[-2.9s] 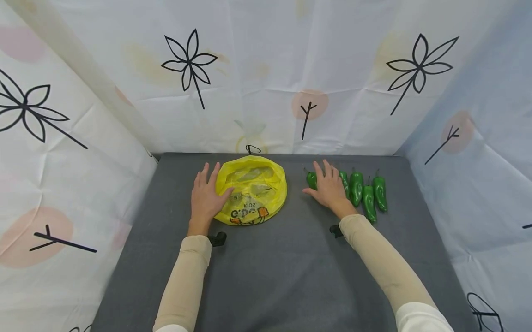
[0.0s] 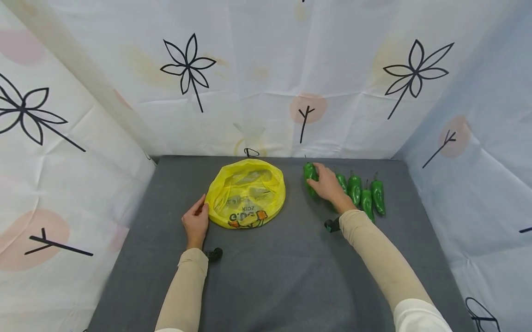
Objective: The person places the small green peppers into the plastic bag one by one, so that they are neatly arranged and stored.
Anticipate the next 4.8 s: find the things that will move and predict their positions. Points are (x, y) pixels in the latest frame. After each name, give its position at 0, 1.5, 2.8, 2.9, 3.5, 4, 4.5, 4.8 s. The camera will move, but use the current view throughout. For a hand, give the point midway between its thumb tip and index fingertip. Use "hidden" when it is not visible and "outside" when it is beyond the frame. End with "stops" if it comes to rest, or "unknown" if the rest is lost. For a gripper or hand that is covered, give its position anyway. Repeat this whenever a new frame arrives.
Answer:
small green pepper: (311, 179) (277, 170) (245, 189) (243, 190) (240, 197) stops
right hand: (310, 171) (275, 160) (243, 181) (241, 182) (237, 188) (235, 190) (238, 189) (240, 185)

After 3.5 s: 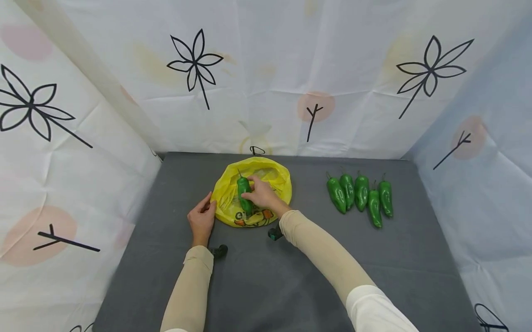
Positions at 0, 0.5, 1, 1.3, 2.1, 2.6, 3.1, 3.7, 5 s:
right hand: (242, 186) (241, 188) (244, 188) (246, 184) (255, 180) unknown

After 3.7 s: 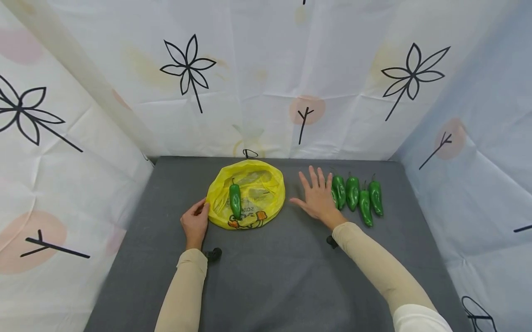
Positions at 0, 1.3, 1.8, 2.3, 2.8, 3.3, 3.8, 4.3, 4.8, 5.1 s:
small green pepper: (329, 194) (329, 194) (326, 192) (325, 191) (322, 190) (315, 184) (306, 180) (293, 178) (281, 178) (275, 177)

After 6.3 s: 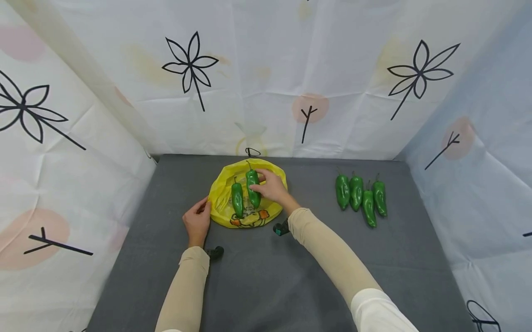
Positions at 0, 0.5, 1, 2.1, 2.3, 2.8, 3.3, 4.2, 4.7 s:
right hand: (250, 177) (246, 181) (245, 183) (246, 188) (246, 184) (247, 179) (255, 178) unknown

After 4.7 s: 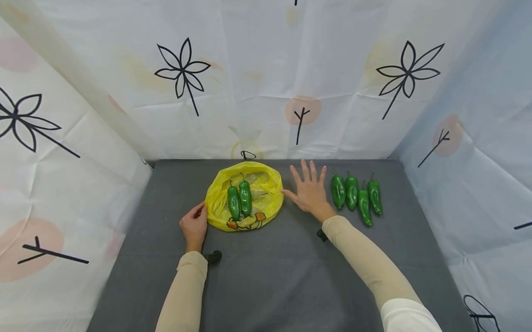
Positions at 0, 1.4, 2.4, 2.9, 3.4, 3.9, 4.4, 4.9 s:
small green pepper: (338, 192) hidden (334, 193) (332, 193) (327, 189) (318, 185) (307, 182) (295, 184)
right hand: (286, 179) (320, 186) (332, 181) (332, 181) (328, 177) (319, 172) (307, 169) (293, 173)

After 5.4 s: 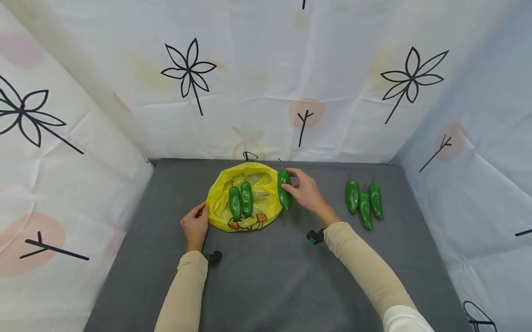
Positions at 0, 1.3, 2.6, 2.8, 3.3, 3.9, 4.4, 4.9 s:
small green pepper: (284, 189) (262, 192) (256, 194) stops
right hand: (282, 178) (259, 181) (254, 183) (253, 185) (252, 185) (249, 181) (251, 183) (262, 182)

